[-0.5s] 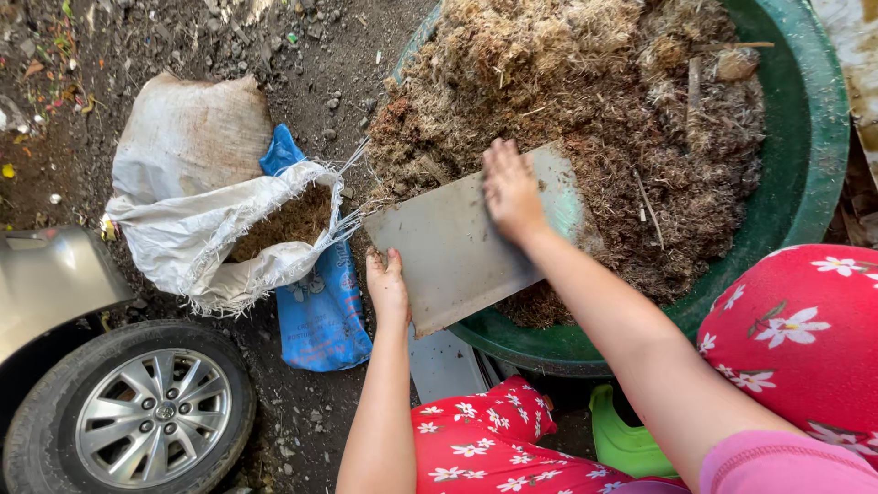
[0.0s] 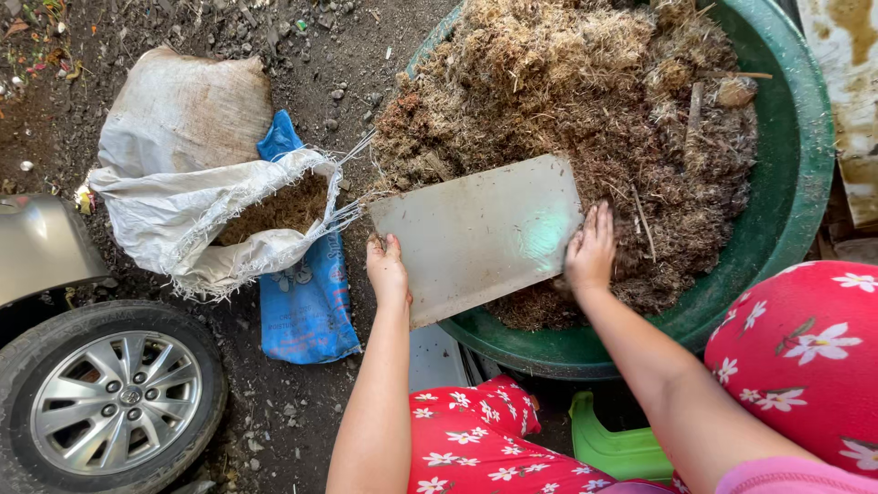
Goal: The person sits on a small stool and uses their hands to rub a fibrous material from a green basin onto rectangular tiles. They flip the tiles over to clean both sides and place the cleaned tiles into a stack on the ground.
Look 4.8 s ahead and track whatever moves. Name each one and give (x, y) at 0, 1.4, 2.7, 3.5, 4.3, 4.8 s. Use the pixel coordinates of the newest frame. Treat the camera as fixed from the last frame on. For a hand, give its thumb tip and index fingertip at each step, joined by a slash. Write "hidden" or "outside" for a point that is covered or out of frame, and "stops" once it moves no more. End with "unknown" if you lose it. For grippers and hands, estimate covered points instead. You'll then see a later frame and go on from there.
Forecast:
gray rectangular tile: (475, 237) (416, 198) (424, 384) stops
clump of brown fibrous material: hidden hidden (548, 202) (548, 202) (543, 197) (532, 175)
left hand: (392, 234)/(389, 229) (344, 188)/(336, 174) (413, 298)/(397, 286) (474, 210)/(456, 223) (489, 218)/(467, 213) (460, 174)/(432, 159)
right hand: (576, 228)/(590, 200) (597, 236)/(592, 207) (612, 269)/(604, 252) (580, 294)/(564, 256) (547, 265)/(578, 207) (533, 252)/(553, 206)

